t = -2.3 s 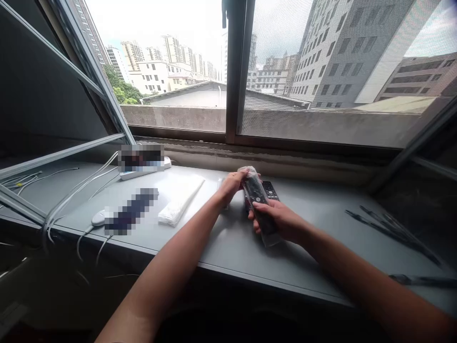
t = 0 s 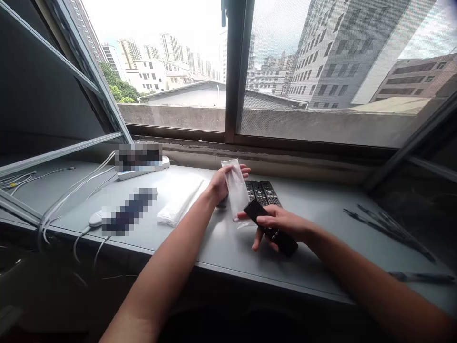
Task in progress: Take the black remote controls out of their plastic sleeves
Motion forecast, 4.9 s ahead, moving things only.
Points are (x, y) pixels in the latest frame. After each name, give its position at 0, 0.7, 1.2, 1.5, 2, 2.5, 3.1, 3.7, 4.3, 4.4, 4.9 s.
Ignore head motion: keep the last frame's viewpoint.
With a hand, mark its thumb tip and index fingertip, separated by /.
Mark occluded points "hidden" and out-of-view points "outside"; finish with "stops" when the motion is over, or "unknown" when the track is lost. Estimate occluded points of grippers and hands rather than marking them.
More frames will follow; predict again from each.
black remote control: (271, 228) (273, 224) (273, 225) (273, 226) (273, 224) (267, 201) (266, 194) (261, 194) stops
clear plastic sleeve: (236, 190) (236, 181) (179, 193) (181, 199) stops
left hand: (235, 165)/(246, 167) (238, 173)/(237, 170) (184, 181)/(181, 183) (194, 184)/(181, 180) (200, 191)/(186, 178) (254, 172)/(257, 172) (235, 173)/(238, 176) (236, 174)/(239, 179) (237, 175)/(240, 180) (238, 175)/(240, 180) (236, 170)/(240, 176)
right hand: (255, 219)/(238, 218) (256, 215)/(240, 211) (256, 215)/(240, 212) (255, 216)/(240, 212) (254, 212)/(241, 212) (261, 181)/(250, 193) (265, 184)/(252, 183) (260, 186)/(248, 189) (261, 185)/(247, 187) (260, 184)/(248, 187) (260, 188)/(248, 188)

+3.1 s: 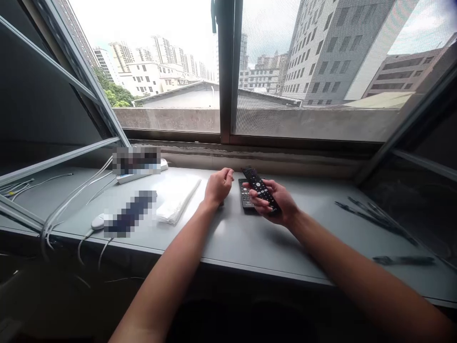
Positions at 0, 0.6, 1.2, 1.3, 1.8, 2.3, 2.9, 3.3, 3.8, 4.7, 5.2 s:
black remote control: (261, 191) (256, 191) (256, 192) (255, 190) (254, 190) (251, 184) (247, 189) (252, 192) (241, 193) (236, 196) (236, 193)
left hand: (232, 172)/(235, 175) (233, 174)/(236, 179) (233, 174)/(236, 179) (234, 174)/(237, 179) (232, 170)/(236, 175) (233, 168)/(239, 175) (234, 168)/(239, 176) (240, 170)/(243, 177) (233, 176)/(235, 174) (233, 185)/(234, 185) (233, 186)/(235, 187)
right hand: (260, 182)/(248, 181) (256, 184)/(245, 187) (256, 183)/(243, 186) (255, 181)/(245, 185) (256, 185)/(244, 186) (247, 192)/(247, 184) (245, 192)/(243, 185) (251, 185)/(247, 189) (240, 198)/(241, 182) (232, 211)/(231, 197) (232, 210)/(229, 201)

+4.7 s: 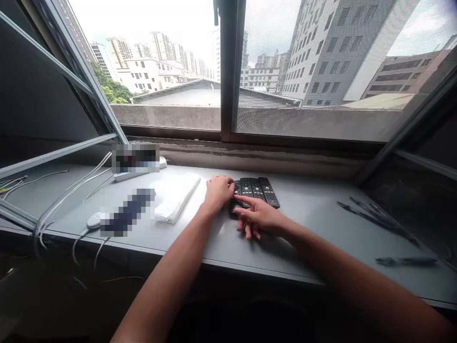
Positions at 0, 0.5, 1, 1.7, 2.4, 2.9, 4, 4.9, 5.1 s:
black remote control: hidden hidden (222, 185) (241, 189) (240, 194) (242, 196) (245, 196) (240, 195) (239, 201)
clear plastic sleeve: hidden hidden (222, 185) (241, 189) (241, 197) (242, 197) (242, 190) (226, 177) (211, 178)
left hand: (233, 184)/(234, 184) (233, 185)/(235, 185) (224, 186)/(220, 172) (244, 171)/(240, 163) (229, 162)/(239, 168) (230, 162)/(240, 167) (238, 168)/(248, 174) (221, 163)/(230, 161) (203, 164)/(208, 157)
right hand: (233, 210)/(231, 196) (232, 209)/(229, 200) (232, 208)/(230, 199) (247, 187)/(245, 181) (240, 203)/(233, 205) (241, 202)/(233, 203) (240, 198)/(235, 199) (239, 200)/(235, 204) (237, 207)/(237, 211)

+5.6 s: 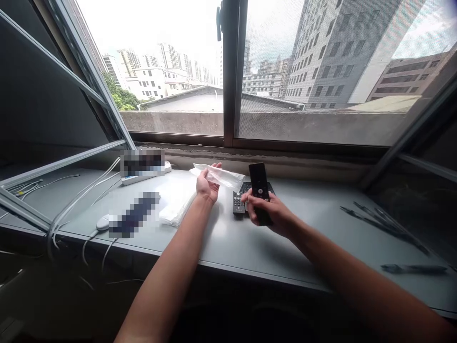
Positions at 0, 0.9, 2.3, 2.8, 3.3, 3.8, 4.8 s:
black remote control: (261, 193) (256, 199) (247, 216) (245, 239) (245, 223) stops
clear plastic sleeve: (218, 175) (232, 187) (228, 187) (229, 202) (236, 190) (200, 179) (183, 200)
left hand: (208, 169)/(214, 163) (229, 173)/(236, 171) (229, 174)/(236, 173) (223, 173)/(231, 172) (234, 174)/(240, 181) (212, 168)/(209, 165) (197, 194)/(187, 176)
right hand: (249, 198)/(246, 200) (245, 202)/(242, 201) (239, 215)/(227, 217) (243, 251)/(227, 252) (239, 230)/(225, 229) (240, 233)/(230, 238) (240, 231)/(233, 237)

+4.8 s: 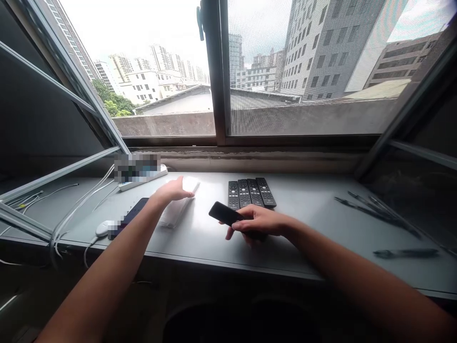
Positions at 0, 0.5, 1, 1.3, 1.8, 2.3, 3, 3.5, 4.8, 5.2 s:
black remote control: (238, 221) (247, 198) (249, 189) (247, 191) (248, 193) (244, 190) (240, 195) (238, 189) (231, 193) (218, 194)
left hand: (194, 195)/(183, 177) (226, 173)/(222, 168) (225, 180)/(228, 178) (227, 181)/(230, 180) (228, 181)/(231, 180) (228, 181)/(231, 180) (226, 182)/(230, 181) (228, 181)/(231, 181) (225, 169)/(230, 172) (217, 173)/(220, 179)
right hand: (233, 228)/(228, 235) (247, 187)/(231, 194) (251, 181)/(240, 185) (251, 183)/(239, 186) (250, 183)/(240, 186) (247, 187)/(241, 186) (246, 188)/(240, 189) (241, 197)/(237, 186) (234, 202)/(233, 184) (231, 208)/(225, 203)

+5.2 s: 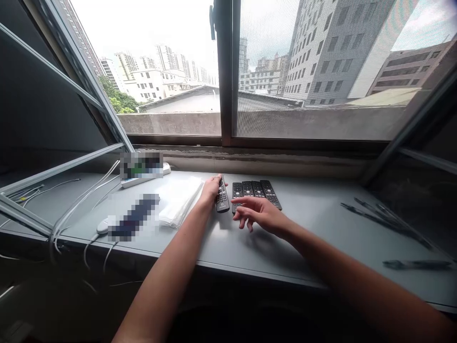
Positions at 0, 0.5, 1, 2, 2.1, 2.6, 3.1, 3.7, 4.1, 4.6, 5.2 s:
black remote control: (222, 194) (228, 199) (231, 197) hidden hidden hidden hidden (230, 198) stops
clear plastic sleeve: (181, 202) (181, 202) (181, 202) (181, 202) (181, 202) (181, 202) (181, 202) (181, 202) (183, 201) (215, 174) (242, 179)
left hand: (222, 174)/(224, 180) (224, 185)/(226, 176) (241, 192)/(244, 189) (245, 189)/(247, 186) (245, 189)/(247, 186) (245, 189)/(247, 187) (244, 187)/(248, 188) (212, 183)/(205, 185) (213, 184)/(206, 187) (217, 171)/(220, 151) (240, 176)/(241, 165)
right hand: (237, 210)/(231, 204) (241, 202)/(235, 208) (252, 215)/(245, 196) (252, 214)/(245, 197) (252, 214)/(245, 197) (252, 214)/(245, 197) (253, 215)/(246, 195) (258, 205)/(252, 189) (257, 204)/(251, 190) (258, 202)/(251, 189) (253, 210)/(243, 198)

